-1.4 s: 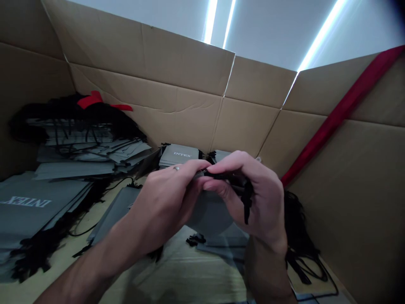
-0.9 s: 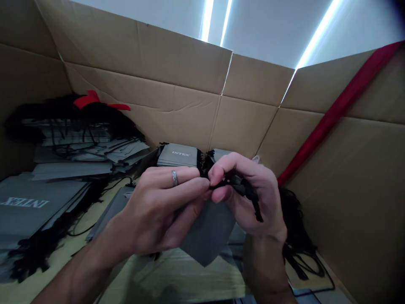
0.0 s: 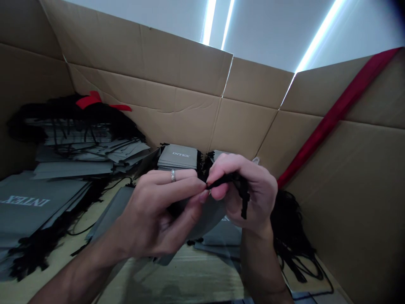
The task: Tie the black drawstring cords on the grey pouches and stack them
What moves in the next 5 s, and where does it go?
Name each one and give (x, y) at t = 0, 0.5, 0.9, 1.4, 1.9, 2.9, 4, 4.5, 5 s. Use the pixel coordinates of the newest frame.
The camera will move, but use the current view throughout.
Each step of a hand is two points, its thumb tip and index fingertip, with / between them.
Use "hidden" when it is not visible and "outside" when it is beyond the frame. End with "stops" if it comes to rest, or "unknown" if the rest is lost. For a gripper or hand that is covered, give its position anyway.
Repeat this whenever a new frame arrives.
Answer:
grey INTEX drawstring pouch: (197, 215) (191, 222) (196, 225) (179, 233) (173, 238) (177, 230) (175, 237) (179, 240) (181, 235)
grey INTEX drawstring pouch: (218, 226) (220, 225) (221, 227) (218, 234) (218, 239) (206, 230) (208, 248) (224, 248) (230, 249)
left hand: (200, 197)/(194, 214) (199, 184)/(202, 191) (200, 187)/(198, 203) (198, 179)/(204, 184) (197, 170)/(195, 181) (200, 169)/(205, 173) (205, 176)/(197, 194) (208, 179)/(208, 183) (207, 176)/(203, 177)
right hand: (202, 191)/(207, 186) (195, 196)/(206, 172) (200, 180)/(209, 181) (223, 178)/(226, 167) (225, 172)/(229, 170) (217, 162)/(222, 156) (201, 179)/(210, 177) (209, 175)/(214, 163) (211, 176)/(219, 171)

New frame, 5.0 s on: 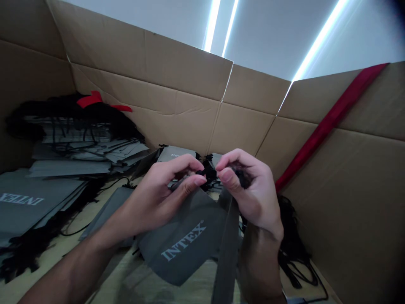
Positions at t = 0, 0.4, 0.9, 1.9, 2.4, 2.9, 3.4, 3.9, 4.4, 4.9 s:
grey INTEX drawstring pouch: (179, 235) (184, 199) (182, 187) (182, 223) (189, 213) (189, 212) (184, 221) (171, 231) (179, 228) (181, 243)
grey INTEX drawstring pouch: (227, 249) (222, 224) (212, 241) (219, 238) (217, 240) (235, 242) (216, 241) (208, 239) (229, 244) (249, 241)
left hand: (205, 178)/(202, 179) (190, 150)/(182, 148) unknown
right hand: (210, 177)/(218, 174) (207, 185)/(218, 189) (196, 209)/(192, 218) (206, 184)/(207, 170) (194, 198)/(208, 181) (203, 193)/(213, 171) (197, 178)/(210, 178) (203, 173)/(212, 181) (208, 175)/(221, 180) (227, 168)/(225, 176)

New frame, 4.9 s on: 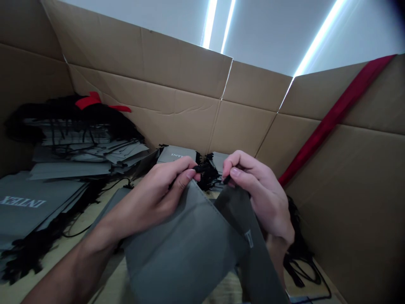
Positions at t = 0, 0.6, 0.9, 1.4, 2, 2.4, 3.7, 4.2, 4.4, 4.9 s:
grey INTEX drawstring pouch: (250, 245) (219, 232) (213, 235) (215, 231) (221, 243) (234, 249) (227, 245) (212, 243) (214, 243) (231, 248)
left hand: (196, 173)/(197, 184) (192, 172)/(200, 177) (192, 173)/(199, 178) (202, 182)/(207, 184) (200, 187)/(203, 194) (200, 186)/(202, 193) (204, 184)/(207, 179) (201, 186)/(203, 193) (198, 187)/(199, 197) (191, 164)/(189, 173)
right hand: (227, 169)/(224, 177) (205, 174)/(215, 167) (206, 174)/(216, 165) (208, 174)/(204, 174) (198, 190)/(209, 184) (206, 199)/(206, 186) (198, 182)/(207, 176) (204, 172)/(208, 182) (203, 174)/(207, 184) (201, 185)/(216, 182)

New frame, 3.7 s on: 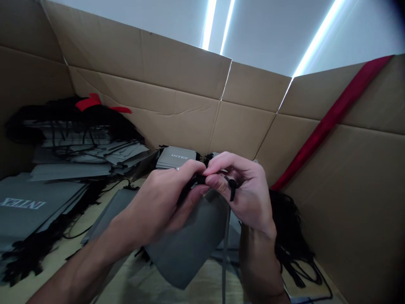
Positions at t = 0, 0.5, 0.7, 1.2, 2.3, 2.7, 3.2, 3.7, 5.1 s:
grey INTEX drawstring pouch: hidden hidden hidden hidden (124, 218) (115, 228) (118, 231) (120, 242) (120, 242)
grey INTEX drawstring pouch: (226, 245) (212, 244) (213, 244) (231, 248) (192, 244) (177, 245) (179, 243) (227, 238) (236, 235)
grey INTEX drawstring pouch: (214, 237) (214, 237) (214, 237) (214, 237) (214, 237) (214, 237) (214, 237) (215, 231) (205, 208)
left hand: (203, 185)/(206, 180) (200, 187)/(203, 194) (198, 188)/(198, 197) (190, 165)/(189, 174) (137, 167)/(133, 168) (134, 187)/(128, 188) (140, 187)/(133, 187) (181, 173)/(178, 173) (170, 207)/(182, 165)
right hand: (198, 182)/(207, 176) (204, 173)/(207, 183) (202, 174)/(206, 185) (200, 186)/(216, 182) (170, 185)/(180, 195) (156, 199)/(163, 208) (159, 198)/(168, 205) (200, 203)/(206, 203) (237, 168)/(235, 170)

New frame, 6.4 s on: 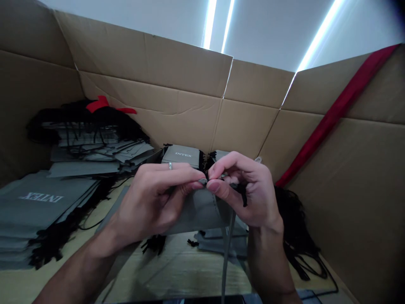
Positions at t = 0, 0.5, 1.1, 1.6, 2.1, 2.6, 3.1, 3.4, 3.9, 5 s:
grey INTEX drawstring pouch: (228, 241) (226, 243) (247, 253) (238, 252) (229, 234) (231, 239) (239, 243) (239, 247) (243, 252) (226, 248)
grey INTEX drawstring pouch: (196, 211) (190, 222) (189, 244) (193, 250) (198, 248) (189, 254) (191, 231) (198, 224) (192, 229) (193, 222)
left hand: (199, 184)/(206, 190) (203, 183)/(202, 194) (195, 177)/(186, 196) (210, 186)/(210, 182) (204, 183)/(207, 177) (207, 184)/(209, 173) (206, 184)/(205, 186) (204, 182)/(199, 195) (195, 179)/(190, 195) (204, 184)/(204, 177)
right hand: (200, 197)/(213, 182) (198, 191)/(212, 179) (211, 189)/(206, 167) (201, 172)/(214, 174) (200, 172)/(209, 176) (205, 171)/(214, 177) (198, 190)/(205, 177) (199, 187)/(211, 176) (210, 179)/(207, 169) (204, 168)/(210, 178)

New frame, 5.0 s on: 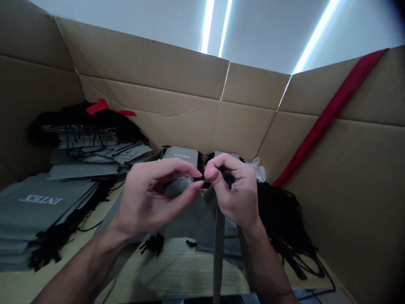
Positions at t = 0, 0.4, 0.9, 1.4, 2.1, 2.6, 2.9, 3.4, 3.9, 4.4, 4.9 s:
grey INTEX drawstring pouch: (219, 245) (237, 240) (227, 245) (241, 238) (230, 243) (225, 242) (220, 227) (195, 220) (224, 230) (217, 240) (224, 237)
grey INTEX drawstring pouch: (187, 220) (192, 223) (189, 215) (187, 224) (192, 206) (181, 215) (190, 180) (176, 178) (185, 212) (178, 215) (160, 226)
left hand: (199, 184)/(199, 178) (201, 182)/(201, 185) (195, 175)/(199, 183) (194, 170)/(193, 178) (200, 178)/(202, 173) (198, 175)/(196, 169) (180, 147)/(178, 148) (178, 138)/(178, 149) (197, 171)/(196, 168) (200, 178)/(202, 183) (202, 192)/(193, 211)
right hand: (199, 169)/(205, 179) (200, 184)/(205, 168) (203, 169)/(206, 174) (216, 166)/(217, 159) (203, 171)/(204, 174) (205, 173)/(208, 171) (200, 174)/(206, 181) (189, 193)/(175, 189) (203, 175)/(206, 152) (195, 186)/(201, 177) (198, 196)/(208, 186)

